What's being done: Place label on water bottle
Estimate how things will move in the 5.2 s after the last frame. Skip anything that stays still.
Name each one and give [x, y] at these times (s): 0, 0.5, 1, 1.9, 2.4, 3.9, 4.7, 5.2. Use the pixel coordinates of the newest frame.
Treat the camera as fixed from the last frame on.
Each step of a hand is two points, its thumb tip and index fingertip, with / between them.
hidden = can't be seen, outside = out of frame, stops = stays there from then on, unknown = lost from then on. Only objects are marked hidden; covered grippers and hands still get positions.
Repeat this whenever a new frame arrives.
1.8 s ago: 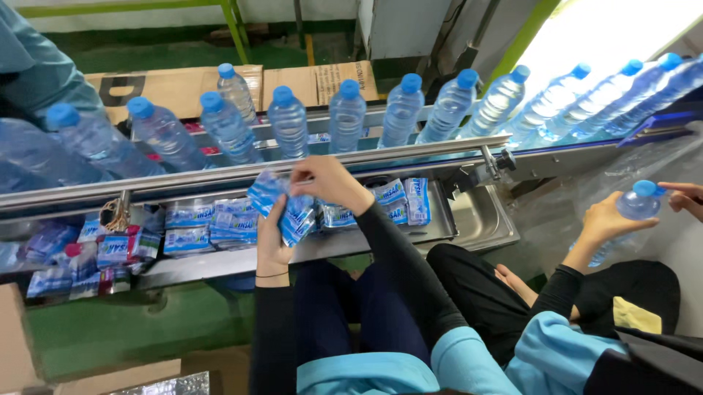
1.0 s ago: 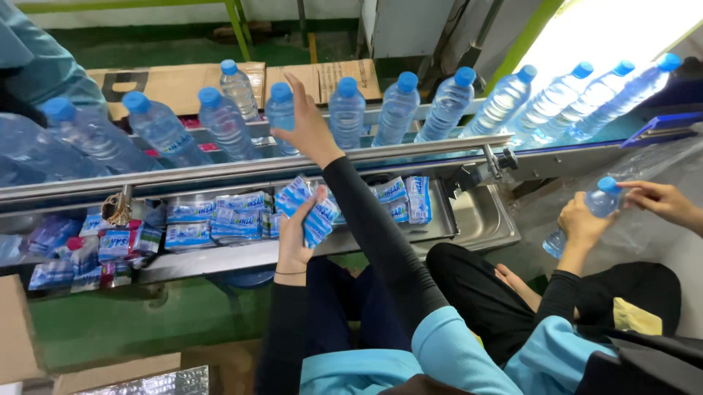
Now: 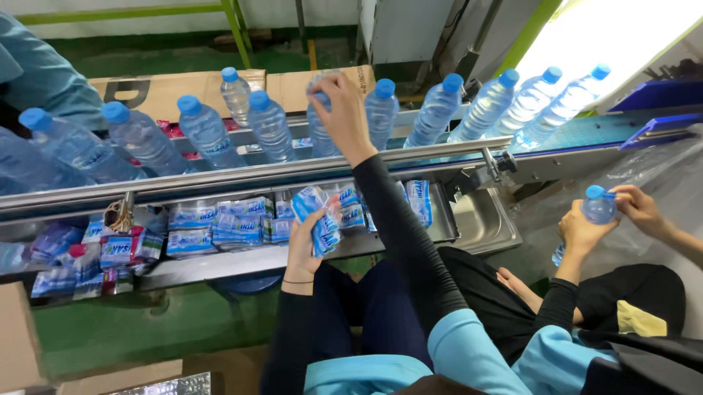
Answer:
bunch of blue sleeve labels: [319, 221] [309, 223] [297, 228] [311, 228] [320, 220] [321, 227] [330, 308] [339, 309]
blue sleeve label: [321, 90] [279, 116] [154, 155] [154, 155] [154, 155] [154, 155] hidden hidden
blue sleeve label: hidden hidden [274, 199] [293, 139] [128, 166] [128, 166] [128, 166] hidden
blue sleeve label: hidden hidden hidden hidden [334, 206] [188, 163] stops
blue sleeve label: hidden hidden hidden hidden hidden [307, 91] [244, 157] [244, 157]
left hand: [323, 216]/[322, 209] [314, 217]/[311, 212] [285, 202]/[285, 197] [311, 223]/[313, 207] [324, 206]/[313, 188] [318, 215]/[311, 200] [335, 295]/[339, 281] [342, 290]/[345, 289]
right hand: [309, 96]/[310, 97] [258, 103]/[261, 94] [288, 212]/[287, 185] [277, 141]/[302, 77] [345, 203]/[342, 202] [302, 95]/[302, 101] [370, 302]/[350, 295] [356, 294]/[348, 288]

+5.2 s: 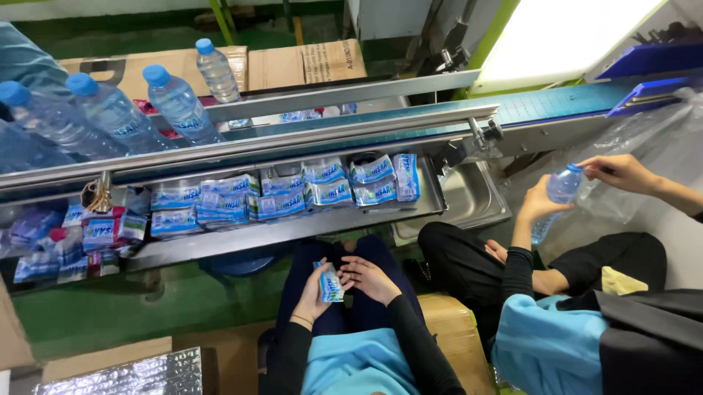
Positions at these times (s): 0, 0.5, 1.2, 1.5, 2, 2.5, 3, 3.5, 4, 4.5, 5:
left hand: [332, 264]/[335, 263] [344, 275]/[341, 266] [346, 269]/[338, 259] [343, 267]/[339, 261] [338, 262]/[341, 266] [339, 267]/[337, 261] stops

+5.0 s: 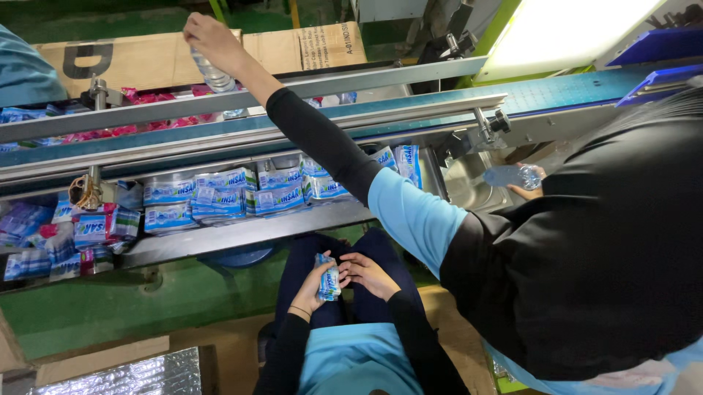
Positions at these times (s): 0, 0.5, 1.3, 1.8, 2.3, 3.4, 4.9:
left hand: [338, 261]/[336, 251] [339, 261]/[336, 251] [340, 262]/[335, 253] [340, 262]/[336, 253] [342, 264]/[337, 258] [352, 274]/[337, 254] [349, 275]/[337, 256]

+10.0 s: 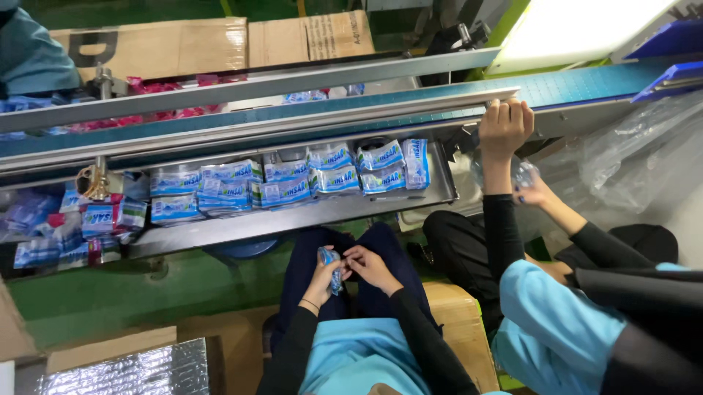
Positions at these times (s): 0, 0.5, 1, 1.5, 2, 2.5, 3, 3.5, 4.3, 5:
blue sleeve label: [334, 180] [334, 180] [330, 180] [340, 195] [344, 261] hidden hidden hidden hidden hidden
left hand: [348, 260]/[337, 245] [346, 259]/[333, 243] [347, 260]/[335, 245] [334, 251]/[317, 246] [335, 244]/[328, 231] [335, 253]/[344, 255] [353, 263]/[348, 252] [352, 257]/[343, 247] stops
right hand: [342, 261]/[337, 252] [337, 203]/[327, 174] [330, 189]/[339, 186] [346, 208]/[350, 208] [341, 269]/[344, 264] [359, 254]/[352, 248] [353, 250]/[347, 248] [345, 259]/[347, 251] [370, 239]/[361, 236] [352, 250]/[350, 249]

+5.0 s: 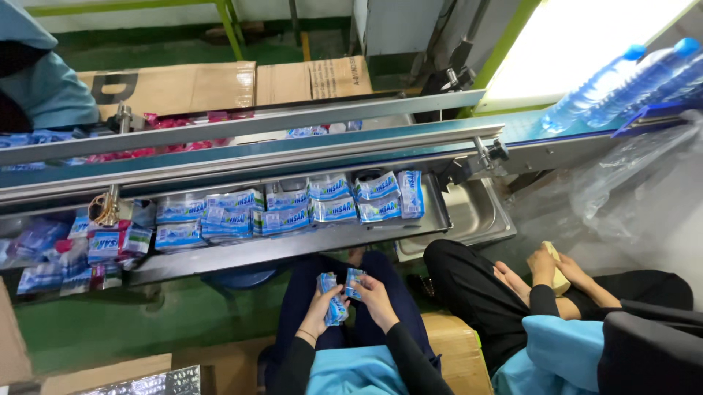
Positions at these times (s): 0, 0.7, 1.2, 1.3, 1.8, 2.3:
blue sleeve label: [355, 283] [350, 286] [353, 281] [353, 282] [362, 281] [443, 181]
right hand: [349, 281]/[347, 280] [348, 282]/[344, 283] [356, 275]/[349, 270] [354, 277]/[348, 270] [361, 278]/[356, 276] [454, 184]/[449, 174]

